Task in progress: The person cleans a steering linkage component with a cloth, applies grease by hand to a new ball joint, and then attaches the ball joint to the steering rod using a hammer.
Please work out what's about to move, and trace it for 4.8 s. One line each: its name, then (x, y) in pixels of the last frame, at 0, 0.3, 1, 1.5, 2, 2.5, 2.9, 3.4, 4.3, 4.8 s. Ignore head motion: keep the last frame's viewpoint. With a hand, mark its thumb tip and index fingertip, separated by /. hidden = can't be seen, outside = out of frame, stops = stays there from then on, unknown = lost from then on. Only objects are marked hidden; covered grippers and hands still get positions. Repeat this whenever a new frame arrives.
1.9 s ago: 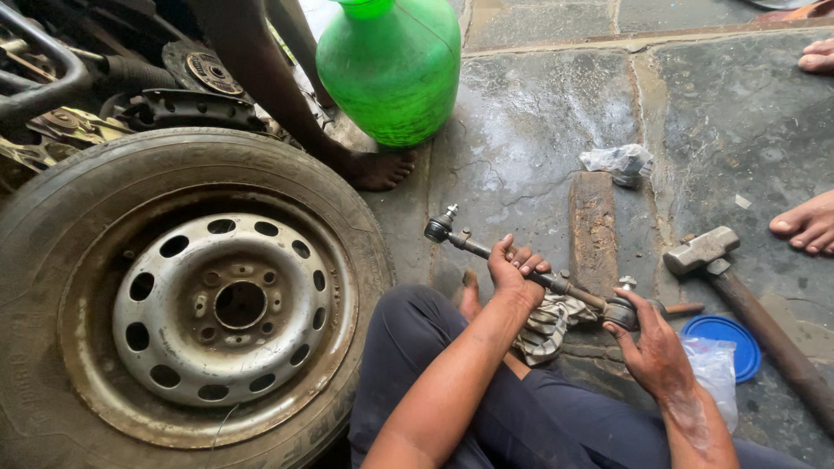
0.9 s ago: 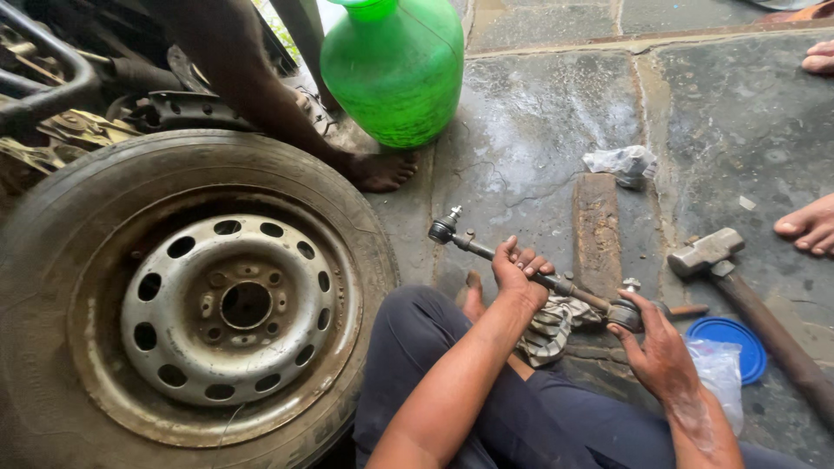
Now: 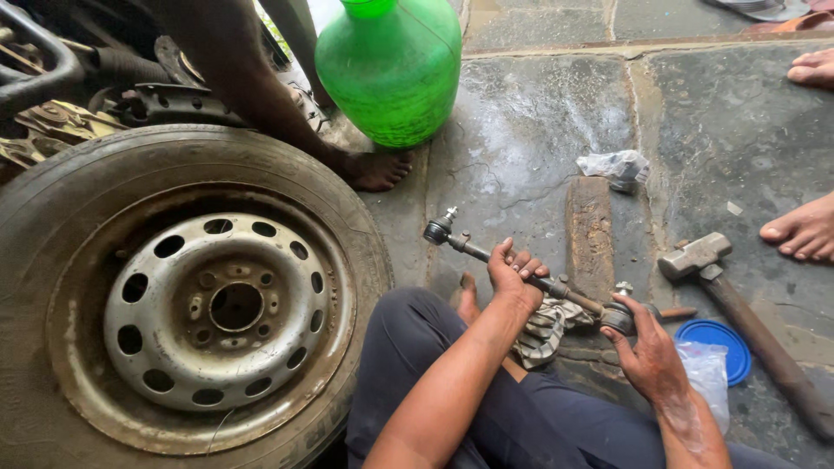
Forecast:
ball joint with threaded shank: (615, 318) (619, 319) (619, 319) (619, 321) (621, 320) (627, 326) (627, 337) (626, 332) (633, 332) (618, 309)
right hand: (604, 329)/(619, 295) (606, 329)/(621, 295) (605, 329)/(620, 294) (607, 330)/(621, 295) (608, 333)/(627, 295) (616, 342)/(627, 311) (627, 336)/(649, 296) (645, 360)/(634, 322) (624, 348)/(647, 292) (647, 364)/(682, 299)

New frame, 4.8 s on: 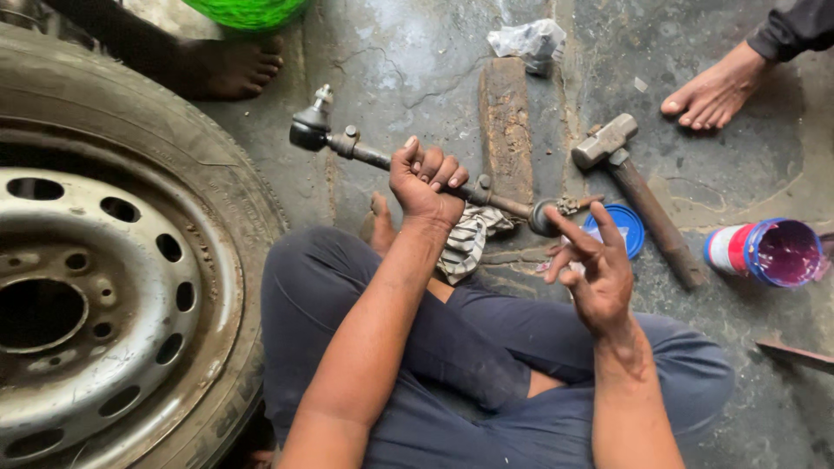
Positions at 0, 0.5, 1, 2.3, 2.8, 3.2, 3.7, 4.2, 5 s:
metal steering tie rod with clamps: (394, 163) (402, 168) (397, 170) (422, 177) (407, 165) (392, 169) (395, 174) (402, 169) (405, 167)
ball joint with threaded shank: (542, 218) (546, 235) (544, 231) (554, 259) (551, 247) (546, 218) (546, 221) (511, 242) (499, 252)
left hand: (408, 140)/(414, 169) (412, 144)/(416, 173) (411, 148)/(415, 177) (440, 154)/(439, 183) (418, 147)/(422, 175) (408, 147)/(411, 175) (412, 151)/(414, 176) (409, 146)/(411, 175) (409, 143)/(409, 173)
right hand: (568, 276)/(607, 201) (566, 255)/(570, 195) (535, 266)/(558, 222) (572, 266)/(571, 234) (595, 241)/(548, 213) (552, 248)/(545, 213) (529, 246)/(539, 210) (521, 237)/(519, 219) (493, 263)/(492, 244)

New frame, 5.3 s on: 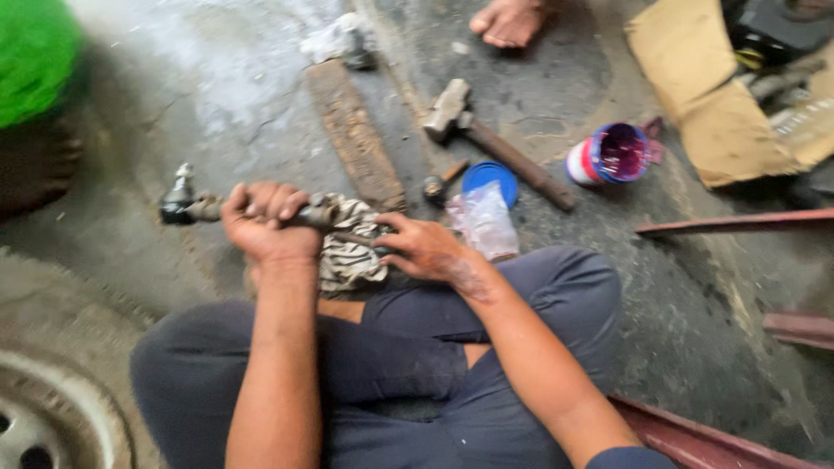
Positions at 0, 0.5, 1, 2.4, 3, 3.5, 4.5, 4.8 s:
metal steering tie rod with clamps: (244, 212) (251, 209) (237, 204) (245, 215) (249, 209) (251, 209) (246, 192) (250, 203)
ball joint with threaded shank: (383, 242) (364, 242) stops
left hand: (235, 186)/(249, 215) (244, 187)/(253, 212) (233, 185)/(243, 211) (242, 190)/(253, 210) (251, 185)/(261, 212) (252, 185)/(261, 212) (258, 182)/(264, 203) (249, 182)/(256, 210)
right hand: (386, 260)/(376, 242) (609, 186)/(614, 141) (623, 214)/(605, 156) (580, 145)/(598, 102) (356, 290)/(347, 209) (347, 299)/(343, 215) (415, 243)/(349, 237) (405, 254)/(371, 211)

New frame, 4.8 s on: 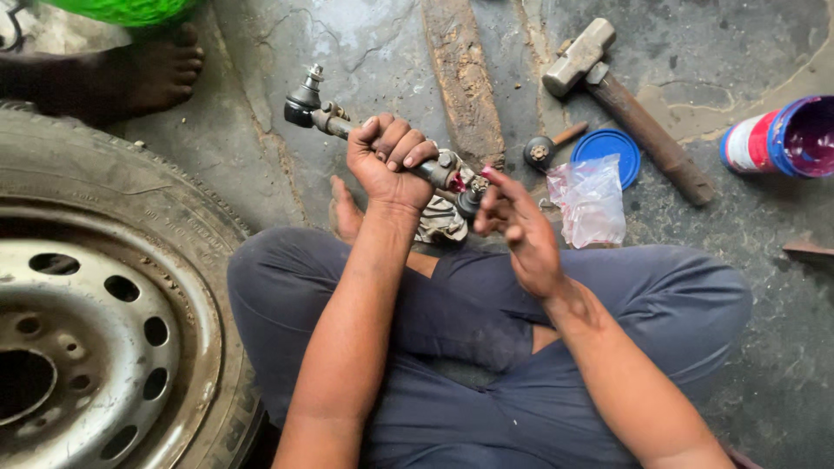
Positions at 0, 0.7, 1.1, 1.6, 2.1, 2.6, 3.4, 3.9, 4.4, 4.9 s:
right hand: (521, 234)/(489, 173) (467, 270)/(463, 179) (513, 227)/(471, 178) (428, 255)/(461, 166) (445, 240)/(456, 177) (511, 230)/(451, 185) (443, 271)/(453, 200) (469, 237)/(461, 190) (436, 262)/(453, 183) (539, 197)/(465, 195)

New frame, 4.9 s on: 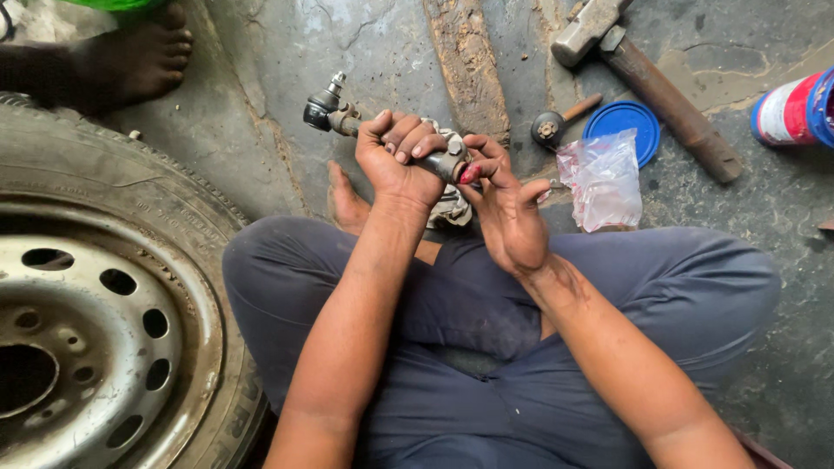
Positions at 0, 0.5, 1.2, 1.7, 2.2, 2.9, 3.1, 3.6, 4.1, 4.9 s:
metal steering tie rod with clamps: (382, 139) (384, 144) (373, 145) (372, 145) (351, 143) (357, 134) (350, 136) (338, 137) stops
ball joint with threaded shank: (476, 181) (476, 181) (476, 181) (476, 181) hidden hidden hidden hidden hidden (456, 153)
left hand: (381, 112)/(382, 144) (377, 116)/(378, 145) (380, 113)/(383, 144) (372, 115)/(375, 143) (341, 113)/(352, 144) (349, 104)/(359, 129) (339, 105)/(351, 133) (325, 107)/(339, 137) stops
right hand: (547, 182)/(470, 181) (465, 245)/(454, 173) (451, 218)/(479, 159) (484, 212)/(463, 168) (436, 205)/(425, 177) (393, 181)/(392, 165) (408, 175)/(409, 158) (416, 170)/(415, 143) (394, 166)/(393, 148) (449, 177)/(431, 150)

